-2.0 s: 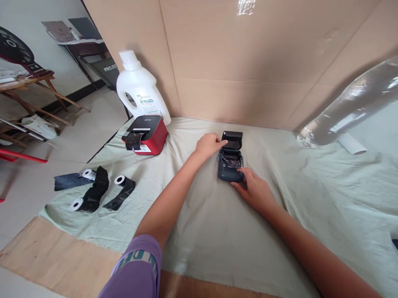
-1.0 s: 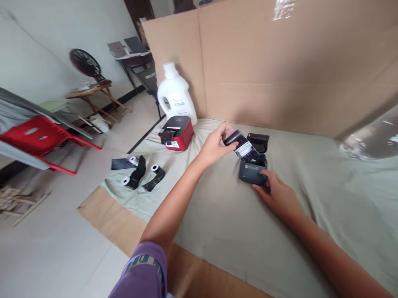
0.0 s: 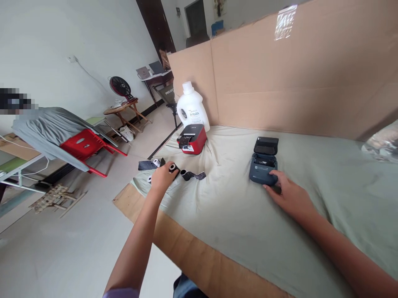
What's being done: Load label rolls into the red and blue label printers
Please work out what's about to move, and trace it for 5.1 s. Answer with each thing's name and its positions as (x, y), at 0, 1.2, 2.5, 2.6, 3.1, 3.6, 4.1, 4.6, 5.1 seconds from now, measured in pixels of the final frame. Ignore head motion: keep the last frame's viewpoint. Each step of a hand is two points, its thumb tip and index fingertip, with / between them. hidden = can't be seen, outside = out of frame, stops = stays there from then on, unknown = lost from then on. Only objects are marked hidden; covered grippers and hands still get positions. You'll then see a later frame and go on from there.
thin black label roll: (188, 175) (188, 175) (188, 175) (188, 175) (188, 175) (188, 175) (188, 175) (167, 179) (165, 182)
black label roll with white core: (173, 170) (264, 163) (265, 167) (266, 167) (265, 172) (266, 175) hidden hidden hidden
left hand: (176, 169)/(174, 163) (265, 170)/(253, 151) (260, 178)/(264, 175) (258, 178)/(262, 177) (255, 186)/(257, 190) (259, 191)/(261, 194) (188, 176)/(190, 170) (169, 180)/(162, 173) (258, 162)/(258, 158)
right hand: (268, 186)/(270, 175) (270, 158)/(268, 155) (271, 156)/(270, 153) (278, 150)/(275, 146) (275, 155)/(268, 151) (273, 162)/(268, 153) stops

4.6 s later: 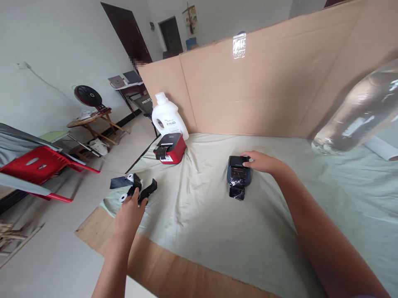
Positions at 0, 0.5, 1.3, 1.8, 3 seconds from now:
left hand: (145, 196)/(137, 189) (232, 165)/(232, 161) (233, 167)/(234, 159) (235, 170)/(233, 159) (241, 182)/(235, 163)

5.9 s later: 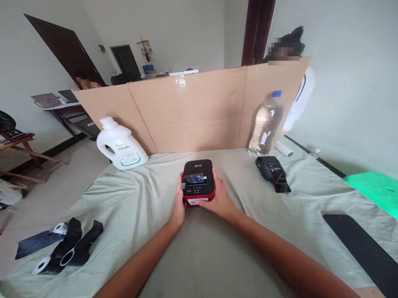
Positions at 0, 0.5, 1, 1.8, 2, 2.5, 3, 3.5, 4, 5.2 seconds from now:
red and black label printer: (198, 182) (195, 184) (195, 185) (194, 185) (193, 185) (192, 185) (192, 186) (191, 188) (192, 185) (183, 194)
black label roll with white core: hidden hidden hidden hidden hidden hidden hidden (185, 193) (185, 193) (174, 188)
left hand: (179, 187)/(180, 174) (176, 189)/(177, 176) (177, 191)/(177, 178) (179, 192)/(178, 178) (178, 192)/(179, 178) (177, 190)/(181, 192) (176, 191)/(182, 192) (176, 193)/(182, 191) (176, 192)/(182, 192) (174, 192)/(180, 180)
right hand: (197, 201)/(213, 168) (193, 204)/(211, 171) (193, 206)/(211, 173) (197, 202)/(209, 173) (201, 196)/(205, 171) (203, 204)/(199, 183) (202, 203)/(198, 182) (204, 202)/(198, 183) (199, 178)/(196, 180) (178, 184)/(177, 185)

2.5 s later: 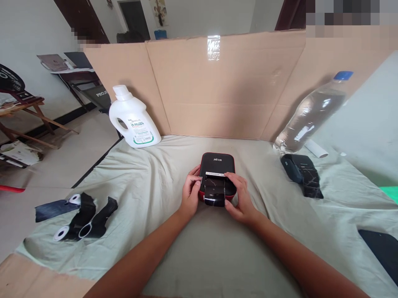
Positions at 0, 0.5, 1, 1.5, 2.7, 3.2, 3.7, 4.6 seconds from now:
black label roll with white core: hidden hidden (214, 188) (214, 188) (202, 181) (198, 180) (200, 177) (121, 176)
left hand: (199, 180)/(202, 182) (198, 182)/(203, 183) (198, 183)/(202, 181) (197, 182)/(203, 182) (201, 185)/(209, 172) (202, 184)/(199, 170) (198, 183)/(202, 168) (128, 184)/(120, 171)
right hand: (226, 199)/(227, 176) (224, 197)/(224, 175) (227, 197)/(225, 176) (222, 170)/(218, 170) (209, 177)/(205, 177) (207, 184)/(200, 173) (203, 182)/(197, 165) (156, 279)/(137, 272)

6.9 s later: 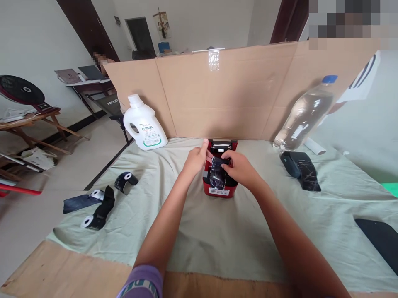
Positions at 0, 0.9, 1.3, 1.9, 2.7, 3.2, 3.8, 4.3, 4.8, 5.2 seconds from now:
thin black label roll: (218, 169) (225, 179) (221, 181) hidden hidden hidden hidden hidden hidden hidden
black label roll with white core: (127, 180) (127, 180) (127, 180) (127, 180) (127, 180) (127, 180) (127, 180) (127, 180) (126, 179) (122, 203)
left hand: (209, 140)/(213, 159) (217, 180)/(222, 179) (217, 180)/(216, 187) (208, 170)/(210, 161) (207, 171)/(209, 161) (207, 171)/(209, 162) (208, 169)/(209, 162) (204, 169)/(206, 163) (135, 180)/(127, 177) (130, 200)/(119, 195)
right hand: (225, 165)/(220, 161) (236, 148)/(240, 142) (234, 170)/(236, 154) (234, 169)/(233, 156) stops

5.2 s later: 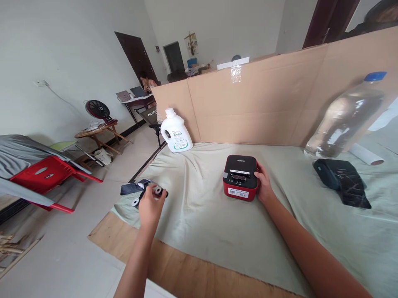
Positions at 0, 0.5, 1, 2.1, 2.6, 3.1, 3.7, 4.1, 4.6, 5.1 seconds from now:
dark blue label printer: (337, 176) (337, 176) (337, 176) (337, 176) (337, 176) (336, 173) (246, 170) (241, 173) (241, 177) (240, 178)
red and black label printer: (241, 177) (241, 177) (242, 177) (174, 155) stops
black label roll with white core: (158, 191) (155, 212) (156, 202) stops
left hand: (164, 189)/(157, 185) (159, 207)/(156, 204) (190, 191)/(177, 182) (165, 151)/(167, 152) (194, 159)/(198, 155) (259, 230)/(263, 211) (257, 230)/(262, 215) (255, 230)/(261, 219) (263, 275)/(284, 268) (231, 168)/(234, 161)
right hand: (254, 171)/(254, 160) (253, 171)/(254, 160) (254, 171)/(254, 162) (172, 166)/(183, 151) (246, 176)/(247, 166) (325, 178)/(348, 177) (239, 175)/(256, 170) (231, 179)/(251, 174) (253, 175)/(251, 168) (250, 178)/(250, 167)

